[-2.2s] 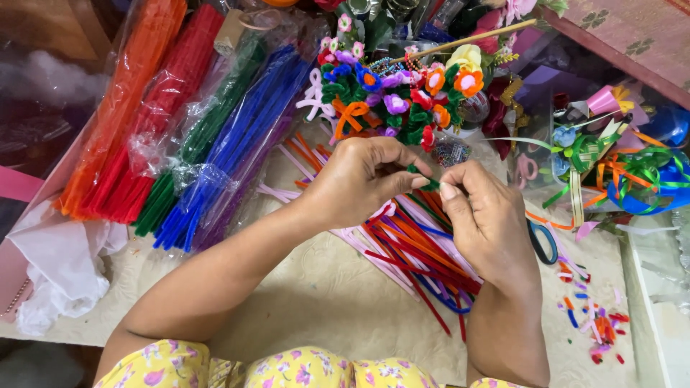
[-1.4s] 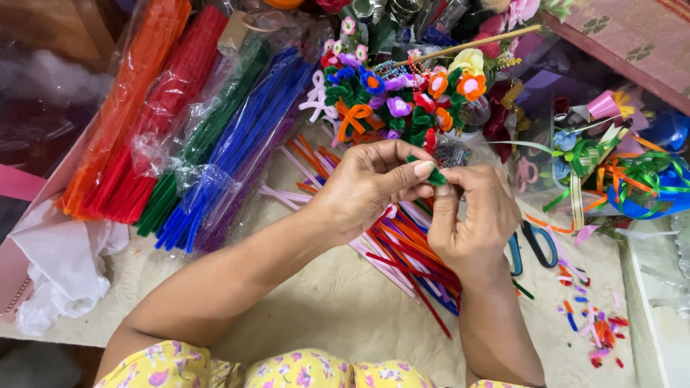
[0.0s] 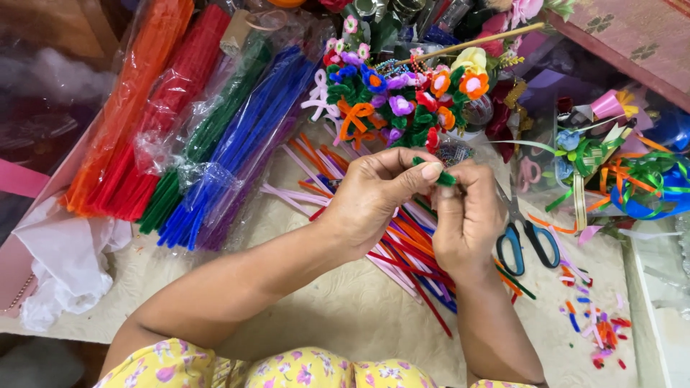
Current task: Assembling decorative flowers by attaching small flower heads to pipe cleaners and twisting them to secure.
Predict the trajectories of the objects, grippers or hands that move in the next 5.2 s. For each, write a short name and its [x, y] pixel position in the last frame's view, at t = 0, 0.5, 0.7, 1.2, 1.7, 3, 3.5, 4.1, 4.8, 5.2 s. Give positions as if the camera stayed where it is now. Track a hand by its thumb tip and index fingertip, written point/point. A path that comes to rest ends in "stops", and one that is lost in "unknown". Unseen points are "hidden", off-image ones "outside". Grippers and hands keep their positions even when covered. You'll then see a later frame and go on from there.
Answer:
small folded green pipe cleaner leaf: [438, 175] [423, 159] [428, 166] [427, 167] [430, 185] [438, 198] [434, 223] [431, 218] [438, 209] [434, 199]
left hand: [447, 169]/[446, 164] [427, 152]/[425, 142] [434, 159]/[431, 150] [436, 168]/[438, 155] [441, 188]/[447, 178] [429, 209]/[435, 204] [424, 221]/[429, 220] [423, 219]/[427, 216] [434, 219]/[428, 213] [424, 208]/[413, 206]
right hand: [453, 178]/[441, 184] [443, 176]/[460, 151] [428, 177]/[445, 160] [443, 170]/[444, 168] [441, 194]/[443, 195] [434, 206]/[441, 191] [437, 223]/[440, 235] [438, 210]/[435, 231] [451, 197]/[440, 211] [468, 176]/[442, 175]

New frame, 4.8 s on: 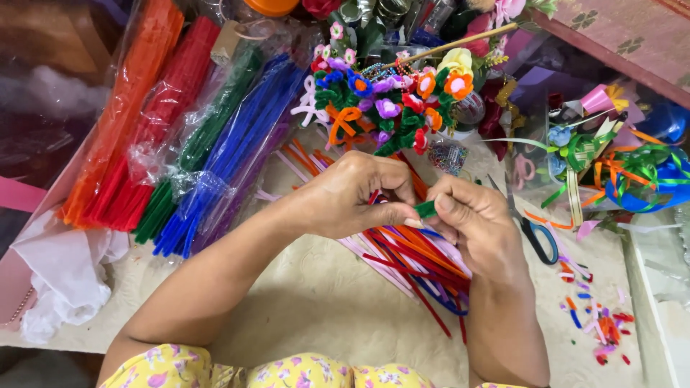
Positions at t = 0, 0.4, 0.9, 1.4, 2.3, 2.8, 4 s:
small folded green pipe cleaner leaf: [426, 209] [420, 199] [423, 215] [426, 220] [370, 240] [366, 248] [366, 248]
pink and red flower head: hidden hidden hidden hidden [379, 209] [384, 209] [403, 180]
long green pipe cleaner stem: hidden hidden hidden hidden [501, 274] [475, 253] [423, 201]
left hand: [421, 219]/[416, 213] [411, 209]/[402, 206] [416, 220]/[405, 226] [421, 229]/[412, 226] [364, 244]/[359, 238] [380, 217]/[374, 199] [393, 190]/[396, 184]
right hand: [440, 197]/[431, 211] [455, 175]/[430, 175] [438, 215]/[426, 212] [440, 214]/[424, 221] [412, 206]/[416, 193] [407, 209]/[411, 203] [428, 202]/[423, 202]

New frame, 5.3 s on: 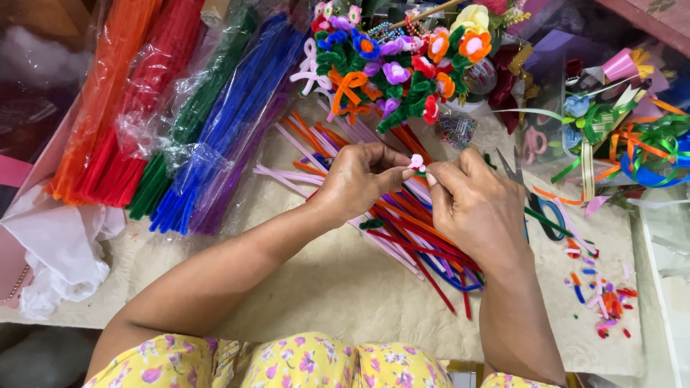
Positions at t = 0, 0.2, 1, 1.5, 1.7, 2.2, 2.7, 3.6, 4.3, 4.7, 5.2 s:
pink and red flower head: [416, 163] [416, 164] [434, 208] [411, 150] [410, 152] [443, 206] [422, 166] [425, 174] [436, 186] [427, 182] [442, 186]
long green pipe cleaner stem: [458, 185] [457, 185] [437, 186] [428, 184] [416, 189] [445, 184] [414, 183] [411, 188] [426, 180] [412, 194] [431, 185]
left hand: [412, 170]/[412, 163] [413, 171]/[411, 168] [429, 205]/[431, 207] [401, 150]/[403, 150] [402, 152]/[400, 152] [430, 201]/[432, 199] [407, 165]/[410, 161] [408, 172]/[409, 168] [419, 182]/[414, 178] [412, 179]/[406, 176] [421, 182]/[419, 181]
right hand: [437, 178]/[429, 177] [437, 180]/[427, 179] [439, 174]/[433, 187] [417, 180]/[418, 183] [421, 197]/[420, 203] [450, 164]/[451, 183] [415, 193]/[409, 201] [409, 205]/[409, 214] [428, 187]/[426, 196] [411, 212]/[416, 221] [422, 189]/[418, 196]

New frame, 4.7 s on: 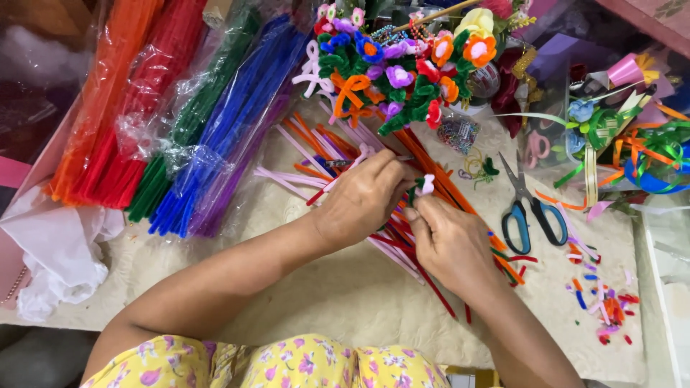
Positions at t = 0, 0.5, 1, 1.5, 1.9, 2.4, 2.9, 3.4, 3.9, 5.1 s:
small folded green pipe cleaner leaf: [371, 227] [371, 227] [371, 227] [371, 227] [371, 227] [371, 227] [371, 227] [371, 227] [371, 227] [379, 215]
pink and red flower head: [427, 184] [442, 189] [445, 217] [437, 181] [441, 189] [417, 178] [418, 168] [426, 177] [425, 176] [375, 173]
long green pipe cleaner stem: [412, 196] [431, 187] [438, 196] [418, 194] [419, 210] [416, 199] [415, 196] [416, 195] [418, 187] [395, 195]
left hand: [412, 181]/[406, 178] [421, 185]/[419, 183] [428, 202]/[424, 199] [415, 185]/[414, 180] [428, 198]/[426, 190] [411, 188]/[415, 180] [419, 191]/[429, 171] [418, 191]/[424, 180] [413, 184]/[421, 180] [361, 195]/[368, 187]
right hand: [411, 214]/[415, 223] [423, 191]/[418, 198] [450, 182]/[447, 199] [417, 207]/[409, 225] [421, 216]/[424, 233] [423, 202]/[426, 222] [423, 199]/[410, 218] [427, 201]/[409, 206] [434, 186]/[436, 210] [394, 223]/[396, 217]

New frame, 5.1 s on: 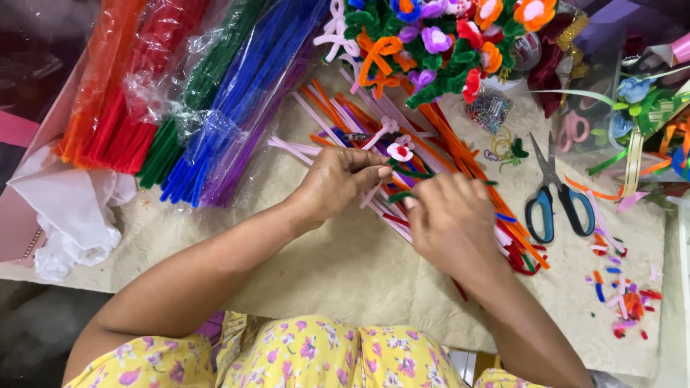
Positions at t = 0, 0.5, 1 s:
small folded green pipe cleaner leaf: [401, 196] [442, 156] [441, 151]
pink and red flower head: [400, 151] [450, 138] [448, 137]
long green pipe cleaner stem: [420, 176] [456, 161] [452, 159]
left hand: [384, 174]/[391, 165] [426, 153]/[434, 148] [426, 156]/[432, 142]
right hand: [416, 205]/[419, 199] [463, 159]/[467, 160] [455, 156]/[458, 160]

